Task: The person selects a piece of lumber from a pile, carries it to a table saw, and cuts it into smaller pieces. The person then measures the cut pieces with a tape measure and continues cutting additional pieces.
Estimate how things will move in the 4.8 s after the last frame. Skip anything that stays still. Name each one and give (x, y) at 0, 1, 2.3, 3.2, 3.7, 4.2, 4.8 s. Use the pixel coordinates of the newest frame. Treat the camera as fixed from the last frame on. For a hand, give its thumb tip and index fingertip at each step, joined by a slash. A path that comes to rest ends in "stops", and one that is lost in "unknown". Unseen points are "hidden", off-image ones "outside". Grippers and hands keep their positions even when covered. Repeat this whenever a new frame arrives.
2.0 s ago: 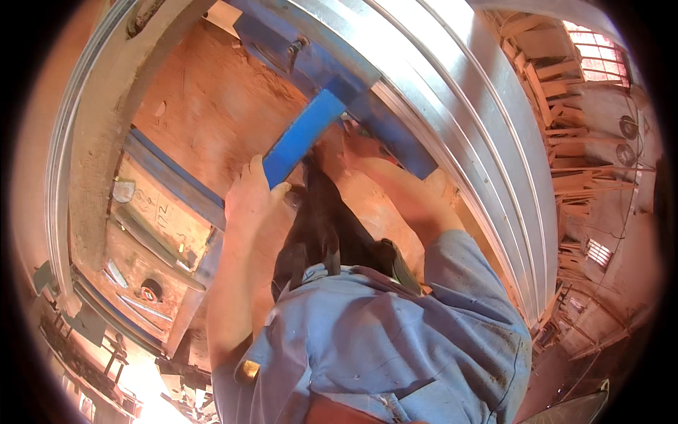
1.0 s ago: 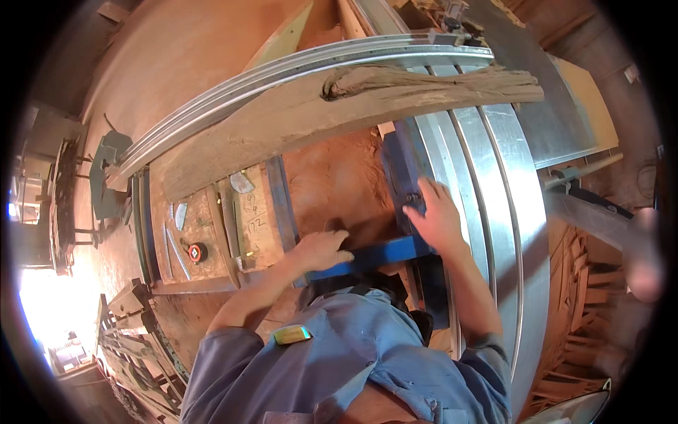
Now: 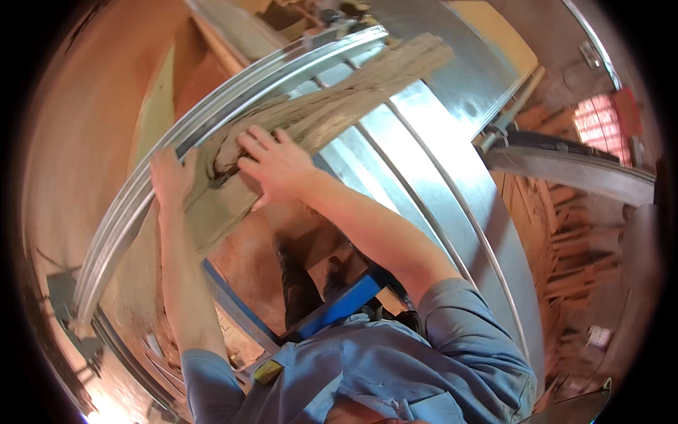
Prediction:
long weathered wooden plank: (228, 175) (235, 163) (227, 152) (226, 156) (218, 158) (213, 162) (248, 127)
short split wood offcut: hidden hidden hidden hidden hidden (381, 27) (418, 27)
aluminium sliding saw table with fence: (418, 185) (445, 188) (438, 172) (434, 179) (424, 181) (382, 174) (437, 80)
left hand: (191, 151)/(174, 146) (190, 147)/(174, 139) (185, 136)/(169, 130) (184, 141)/(167, 136) (175, 146)/(159, 141) (189, 171)/(176, 141) (278, 129)/(271, 97)
right hand: (261, 204)/(249, 163) (274, 142)/(290, 136) (263, 127)/(281, 122) (259, 132)/(276, 127) (246, 137)/(262, 132) (360, 103)/(352, 96) (434, 29)/(430, 25)

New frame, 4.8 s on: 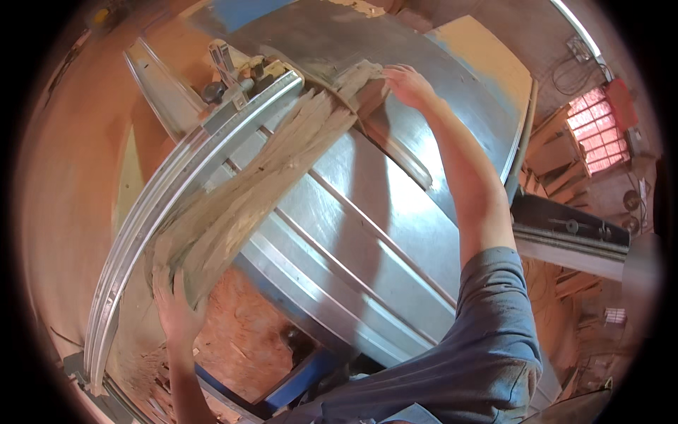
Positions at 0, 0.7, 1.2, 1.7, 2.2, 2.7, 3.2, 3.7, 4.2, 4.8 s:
long weathered wooden plank: (189, 252) (190, 253) (177, 262) (182, 288) (182, 313) stops
short split wood offcut: (362, 83) (416, 133) (450, 341) (444, 397) (447, 412) (471, 411) (478, 412) outside outside hidden
aluminium sliding saw table with fence: (366, 238) (381, 230) (410, 333) (421, 377) (440, 313) stops
left hand: (198, 298)/(177, 270) (211, 289)/(189, 262) (223, 356)/(201, 339) (246, 403)/(231, 396) outside (468, 397)/(466, 390) (475, 397)/(467, 392) outside outside outside
right hand: (387, 79)/(382, 72) (424, 110)/(421, 107) (459, 316)/(471, 303) (454, 374)/(466, 363) (455, 395)/(465, 380) (466, 400)/(472, 386) (481, 395)/(479, 388) outside outside outside

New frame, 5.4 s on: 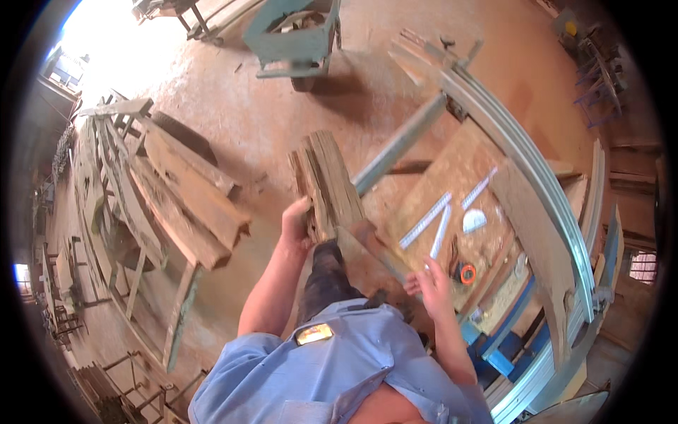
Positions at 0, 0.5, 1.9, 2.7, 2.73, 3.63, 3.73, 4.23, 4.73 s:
orange and black tape measure: (465, 273) (465, 273) (465, 273) (509, 354) (507, 356) (543, 350) (543, 345) (550, 327) (557, 320)
left hand: (304, 194)/(321, 182) outside/(296, 10) (511, 317)/(520, 310) (545, 382)/(547, 377) (543, 385)/(546, 379) (554, 360)/(552, 357) (556, 356)/(554, 353) (565, 342)/(563, 339) (568, 336)/(567, 332)
right hand: (419, 272)/(422, 256) (414, 191)/(419, 189) (500, 386)/(498, 383) (541, 381)/(537, 383) (539, 383)/(536, 385) (555, 389)/(554, 388) (556, 383)/(556, 381) (564, 362)/(563, 361) (565, 357)/(563, 356)

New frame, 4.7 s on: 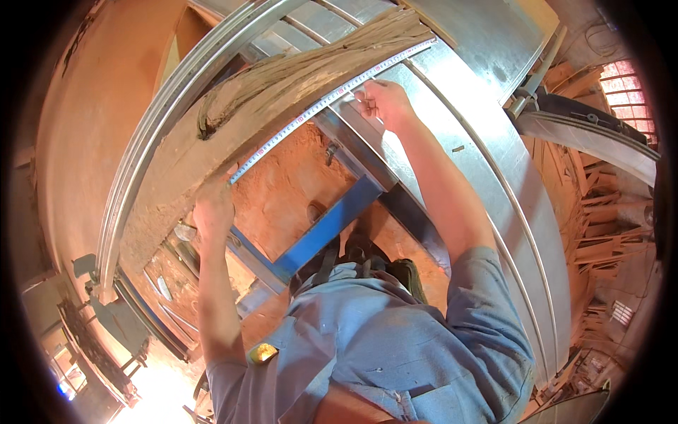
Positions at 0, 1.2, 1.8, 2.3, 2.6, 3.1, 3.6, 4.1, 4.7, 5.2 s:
orange and black tape measure: (219, 201) (218, 198) (253, 271) (215, 303) (188, 299) stops
aluminium sliding saw table with fence: (450, 154) (450, 154) (450, 154) (450, 154) (450, 154) (450, 154) (444, 132) (451, 137) (434, 122) (434, 122)
left hand: (226, 187)/(225, 185) (222, 189)/(221, 188) (256, 263)/(258, 256) (187, 298)/(183, 289) (169, 301)/(168, 303) (239, 270)/(227, 252) (276, 271)/(261, 259) (293, 270)/(281, 259) (185, 175)/(210, 167) (185, 128)/(198, 116)
right hand: (365, 83)/(361, 89) (313, 94)/(314, 76) (300, 101)/(299, 85) (283, 116)/(279, 97) (269, 126)/(264, 107) (263, 119)/(258, 102) (272, 112)/(271, 96) (298, 96)/(300, 83) (306, 68)/(301, 50) (330, 46)/(328, 33)

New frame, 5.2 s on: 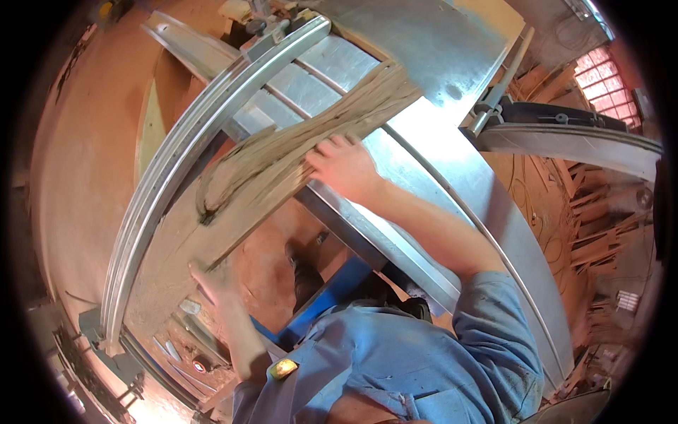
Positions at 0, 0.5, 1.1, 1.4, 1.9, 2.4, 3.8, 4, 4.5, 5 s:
long weathered wooden plank: (212, 223) (251, 170) (302, 140) (322, 126) (352, 102) (346, 101) (361, 125) (351, 116) stops
aluminium sliding saw table with fence: (424, 191) (424, 191) (424, 191) (424, 191) (424, 191) (424, 191) (439, 214) (436, 211) (442, 207) (438, 205)
left hand: (189, 260)/(197, 240) (203, 244)/(228, 229) (222, 221)/(227, 207) (239, 207)/(241, 194) (276, 185)/(280, 166) (180, 136)/(169, 138) (214, 163)/(204, 170) (215, 161)/(203, 167) (211, 158)/(202, 163) (208, 160)/(199, 164)
right hand: (318, 176)/(315, 159) (374, 118)/(370, 101) (413, 97)/(409, 83) (427, 95)/(433, 84) (398, 96)/(409, 88) (331, 172)/(330, 171) (313, 203)/(317, 194) (307, 199)/(310, 195) (305, 185)/(301, 188) (308, 183)/(304, 175)

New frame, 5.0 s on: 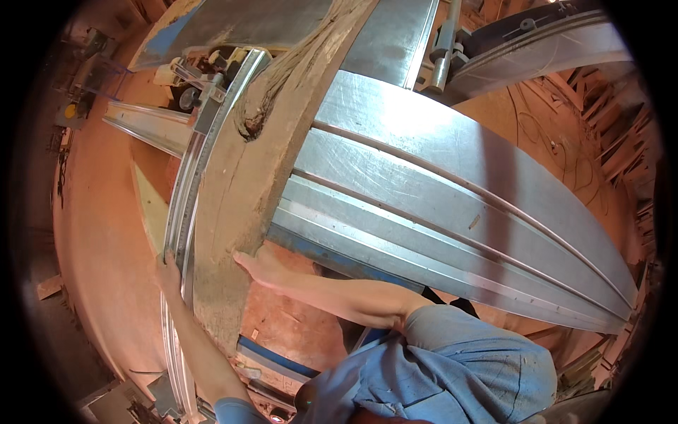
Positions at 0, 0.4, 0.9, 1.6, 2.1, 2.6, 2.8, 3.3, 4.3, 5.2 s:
long weathered wooden plank: (254, 156) (252, 151) (234, 176) (219, 190) (247, 149) (243, 146) (243, 145) (246, 144) (241, 145) (236, 141)
aluminium sliding saw table with fence: (424, 196) (421, 190) (405, 201) (408, 184) (416, 182) (416, 182) (414, 181) (418, 180) (418, 177) (418, 168)
left hand: (168, 250)/(167, 253) (167, 250)/(165, 252) (165, 257)/(162, 260) (170, 213)/(167, 216) (180, 198)/(173, 206) (177, 199)/(172, 205) (176, 200)/(171, 205) (178, 198)/(171, 204) (175, 201)/(168, 207) (168, 197)/(160, 203)
right hand: (234, 252)/(240, 239) (237, 246)/(243, 236) (229, 256)/(229, 269) (216, 185)/(223, 173) (240, 160)/(252, 149) (236, 162)/(249, 149) (234, 164)/(247, 150) (239, 157)/(255, 146) (235, 158)/(252, 147) (229, 154)/(244, 143)

